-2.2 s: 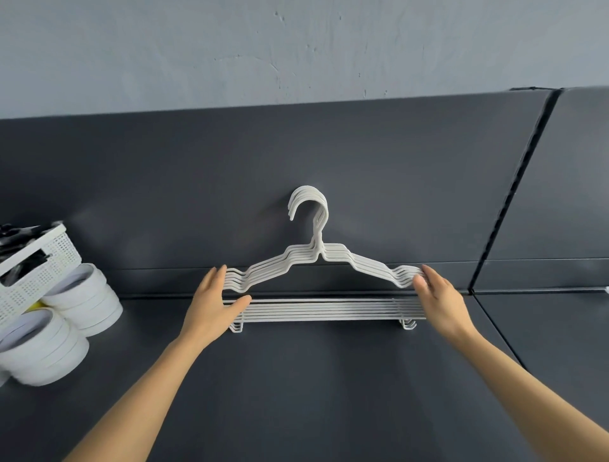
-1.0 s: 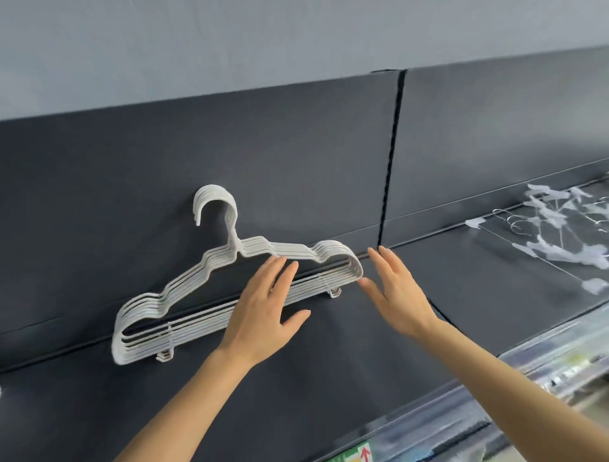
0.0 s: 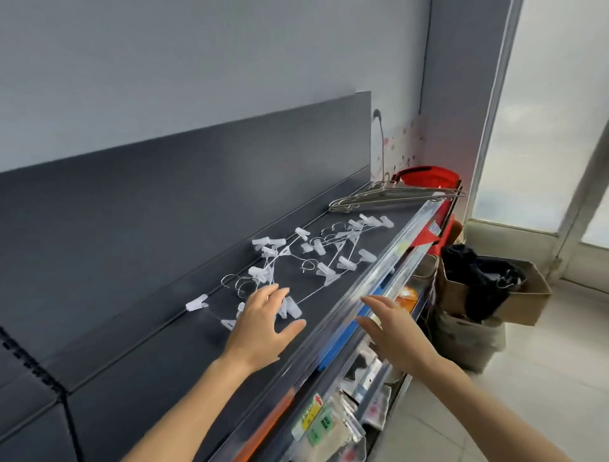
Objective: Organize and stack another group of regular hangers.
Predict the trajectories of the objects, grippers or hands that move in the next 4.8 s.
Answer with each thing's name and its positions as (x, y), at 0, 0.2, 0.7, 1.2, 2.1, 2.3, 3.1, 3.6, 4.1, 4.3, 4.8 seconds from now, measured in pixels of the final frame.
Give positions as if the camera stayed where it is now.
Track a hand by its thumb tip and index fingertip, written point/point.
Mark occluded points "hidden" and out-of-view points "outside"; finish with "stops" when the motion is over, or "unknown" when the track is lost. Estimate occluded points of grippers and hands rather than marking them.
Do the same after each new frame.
bunch of beige plastic hangers: (392, 195) (392, 195) (392, 195) (392, 195) (391, 177) (390, 171) (391, 175) (392, 175) (392, 176) (391, 177) (389, 167)
left hand: (303, 316)/(287, 282) (332, 274)/(319, 252) (352, 223)/(341, 213) (370, 197)/(357, 193) (369, 178)/(354, 170) (366, 174)/(356, 169) (383, 185)/(368, 166) (379, 174)/(368, 169) (370, 173)/(359, 179) (366, 179)/(358, 183) (362, 169)/(352, 171)
right hand: (356, 314)/(359, 291) (375, 275)/(377, 259) (384, 215)/(385, 211) (397, 189)/(395, 185) (395, 170)/(398, 168) (394, 164)/(400, 159) (389, 178)/(383, 163) (392, 172)/(386, 166) (404, 165)/(399, 168) (407, 164)/(398, 166) (404, 157)/(398, 158)

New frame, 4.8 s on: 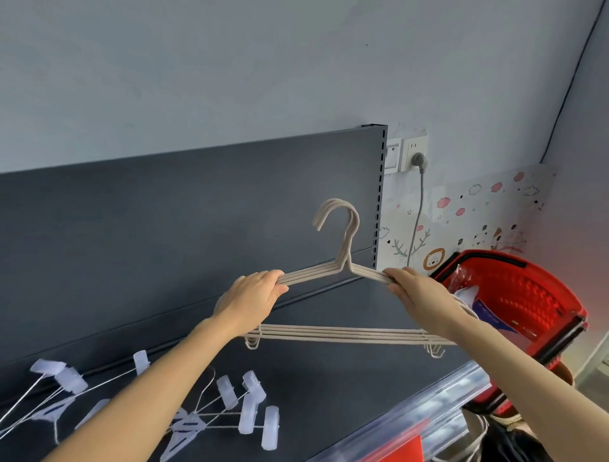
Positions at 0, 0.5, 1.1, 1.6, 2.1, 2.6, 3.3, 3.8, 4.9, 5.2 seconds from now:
bunch of beige plastic hangers: (344, 295) (267, 312) outside outside outside outside outside outside outside outside
left hand: (283, 283)/(281, 274) (196, 314)/(192, 302) outside unknown
right hand: (387, 283)/(382, 276) (309, 290)/(293, 275) outside outside outside outside outside outside outside outside

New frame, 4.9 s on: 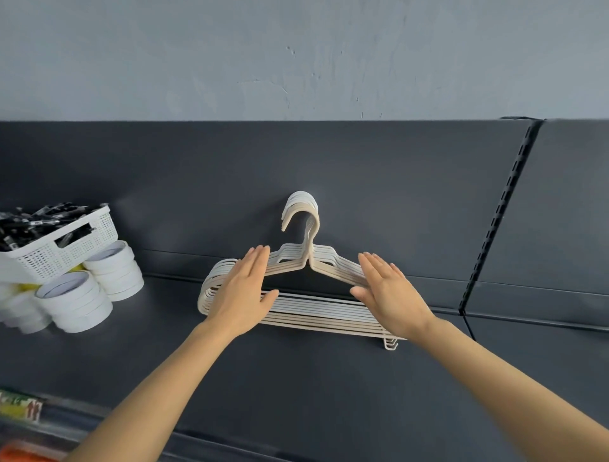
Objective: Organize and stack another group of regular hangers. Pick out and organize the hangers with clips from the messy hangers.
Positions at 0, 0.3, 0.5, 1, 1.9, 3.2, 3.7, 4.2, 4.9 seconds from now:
left hand: (277, 283)/(263, 240) (335, 315)/(327, 264) (387, 333)/(378, 290) outside outside outside outside outside outside
right hand: (353, 285)/(361, 253) (397, 310)/(402, 274) (448, 330)/(452, 297) outside outside outside outside outside outside

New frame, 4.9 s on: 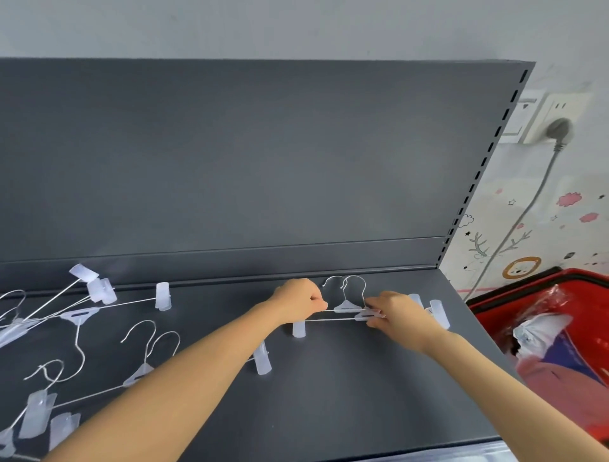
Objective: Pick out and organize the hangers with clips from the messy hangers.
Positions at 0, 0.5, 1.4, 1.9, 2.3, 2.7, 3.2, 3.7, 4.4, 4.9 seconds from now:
wire hanger with white clips: (347, 307) (351, 303) (333, 306) (336, 304) (333, 302) (332, 302) (327, 305) (324, 307) (326, 304) (332, 293)
wire hanger with white clips: (367, 315) (370, 310) (368, 311) (344, 312) (341, 311) (340, 309) (338, 310) (339, 313) (348, 314) (348, 315)
left hand: (318, 304)/(305, 300) (339, 308)/(326, 302) (323, 308)/(316, 313) (328, 306)/(323, 307) (322, 302)/(318, 306) (314, 295)/(316, 307) (296, 294)/(303, 296) (291, 306)/(295, 314) (284, 301)/(291, 309) (296, 292)/(301, 300)
right hand: (370, 309)/(382, 312) (373, 310)/(377, 311) (391, 335)/(392, 333) (346, 312)/(360, 316) (347, 310)/(353, 311) (345, 307)/(354, 312) (344, 309)/(357, 318) (348, 315)/(358, 321) (355, 312)/(360, 309) (360, 318)/(367, 324)

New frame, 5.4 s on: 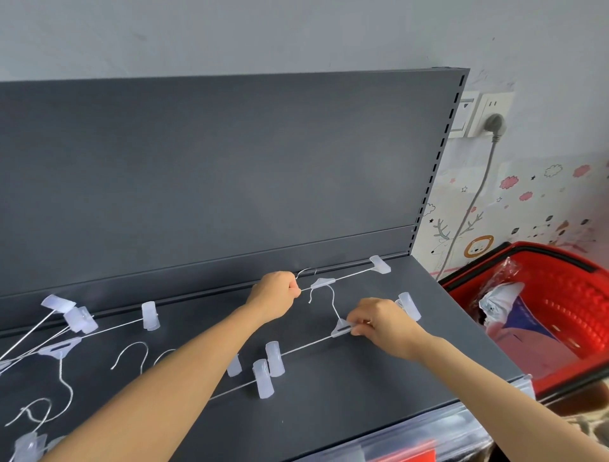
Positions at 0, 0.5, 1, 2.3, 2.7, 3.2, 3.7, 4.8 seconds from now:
wire hanger with white clips: (322, 283) (326, 291) (324, 295) (317, 299) stops
wire hanger with white clips: (343, 328) (356, 325) (346, 314) (329, 303) stops
wire hanger with white clips: (138, 397) (138, 397) (138, 397) (138, 397) (138, 397) (138, 397) (138, 397) (162, 391)
wire hanger with white clips: hidden hidden hidden hidden hidden (176, 408) (176, 408) (185, 399)
left hand: (289, 289)/(291, 298) (293, 297)/(294, 303) (289, 298)/(292, 304) (297, 320)/(298, 305) (278, 298)/(269, 310) (252, 297)/(248, 312) (193, 336)/(192, 306) (135, 387)/(164, 373)
right hand: (355, 324)/(359, 329) (366, 322)/(369, 326) (360, 309)/(371, 322) (334, 305)/(345, 311) (334, 302)/(347, 310) (328, 302)/(336, 304) (217, 334)/(224, 325) (184, 403)/(204, 395)

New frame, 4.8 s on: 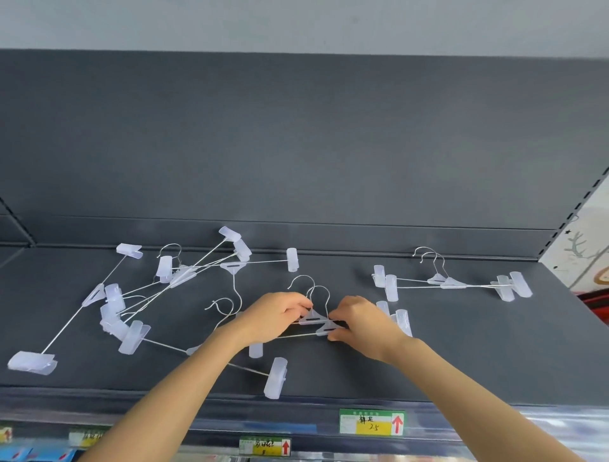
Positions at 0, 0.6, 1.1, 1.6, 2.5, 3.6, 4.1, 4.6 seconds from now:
wire hanger with white clips: (312, 317) (315, 320) (318, 323) (390, 318) (481, 295) stops
wire hanger with white clips: (329, 329) (331, 331) (337, 337) (405, 336) (498, 306) (487, 305) (488, 304) (482, 305)
left hand: (294, 308)/(312, 305) (299, 306)/(315, 306) (305, 313)/(321, 315) (379, 308)/(390, 316) (421, 312)/(407, 259) (407, 314)/(405, 276) (401, 304)/(411, 280) (393, 294)/(400, 269)
right hand: (327, 332)/(346, 330) (331, 332)/(345, 335) (330, 336)/(336, 325) (399, 336)/(401, 320) (490, 310)/(501, 308) (485, 304)/(488, 305) (487, 305)/(488, 307) (497, 308)/(491, 309)

